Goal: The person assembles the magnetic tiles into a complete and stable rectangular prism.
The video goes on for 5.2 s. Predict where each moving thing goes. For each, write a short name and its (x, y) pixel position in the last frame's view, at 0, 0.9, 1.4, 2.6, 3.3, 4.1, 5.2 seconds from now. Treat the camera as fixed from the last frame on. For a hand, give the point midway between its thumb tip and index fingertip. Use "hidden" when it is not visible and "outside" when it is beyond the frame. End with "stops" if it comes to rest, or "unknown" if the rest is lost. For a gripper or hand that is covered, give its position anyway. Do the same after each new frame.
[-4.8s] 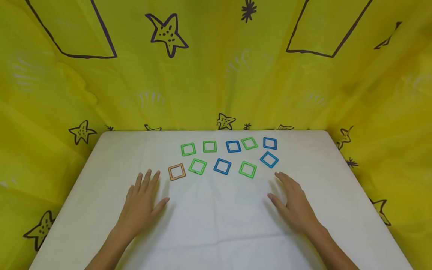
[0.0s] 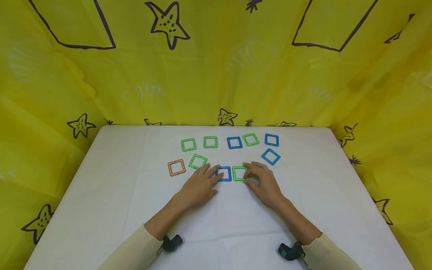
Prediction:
left hand: (224, 183) (222, 179) (222, 180) (220, 176) (220, 176) (215, 168) (202, 161)

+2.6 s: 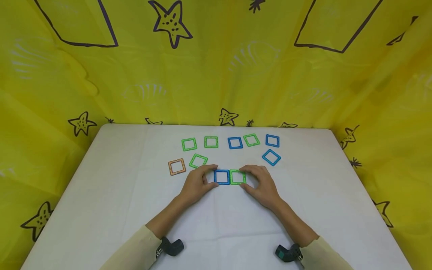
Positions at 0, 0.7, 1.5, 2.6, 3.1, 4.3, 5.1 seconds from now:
green square magnetic tile: (198, 161) (198, 161) (198, 161) (198, 162) (200, 165) (201, 170) (203, 167)
left hand: (221, 176) (221, 176) (216, 168) (202, 161) (203, 164) (210, 170) (210, 166)

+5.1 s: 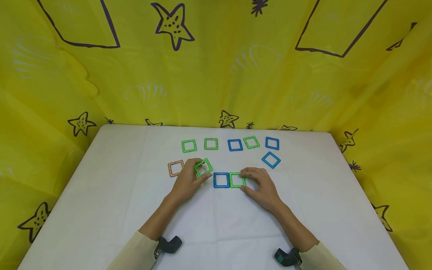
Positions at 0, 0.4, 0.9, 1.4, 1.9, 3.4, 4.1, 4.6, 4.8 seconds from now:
green square magnetic tile: (203, 169) (205, 170) (210, 174) stops
left hand: (211, 168) (213, 170) (215, 174) (217, 176) (218, 177) stops

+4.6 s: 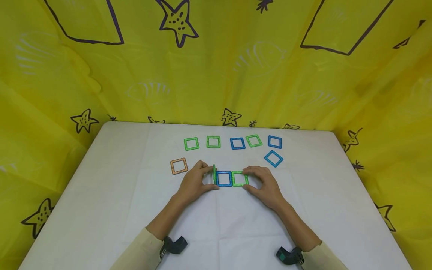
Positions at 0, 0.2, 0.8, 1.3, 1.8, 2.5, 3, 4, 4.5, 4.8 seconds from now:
light blue square magnetic tile: (274, 158) (274, 158) (274, 158) (274, 158) (274, 158) (273, 159) (270, 159) (260, 163) (250, 167) (241, 173)
right hand: (246, 180) (246, 180) (246, 180) (254, 171) (273, 160) (280, 159) (277, 158) (270, 162) (259, 167) (251, 172)

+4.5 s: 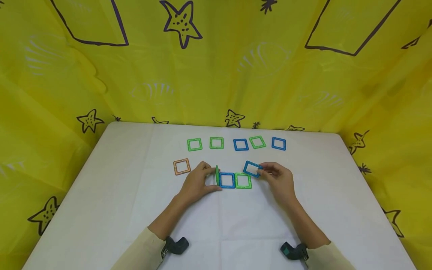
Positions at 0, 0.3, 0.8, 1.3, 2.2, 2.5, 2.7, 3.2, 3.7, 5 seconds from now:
light blue square magnetic tile: (253, 169) (244, 174) (236, 179) (229, 183) stops
right hand: (262, 169) (254, 174) (245, 178) (240, 181) (238, 184) (239, 184) (238, 184) (238, 185) (238, 185) (269, 155)

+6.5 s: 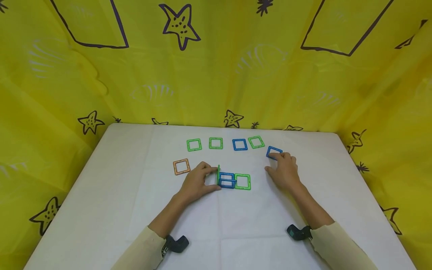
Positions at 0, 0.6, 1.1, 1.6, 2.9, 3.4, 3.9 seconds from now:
blue square magnetic tile: (274, 153) (274, 153) (274, 156) (266, 163) (251, 181) (246, 184) (245, 185)
right hand: (273, 160) (283, 153) (282, 155) (276, 161) (261, 181) (257, 185) (256, 185)

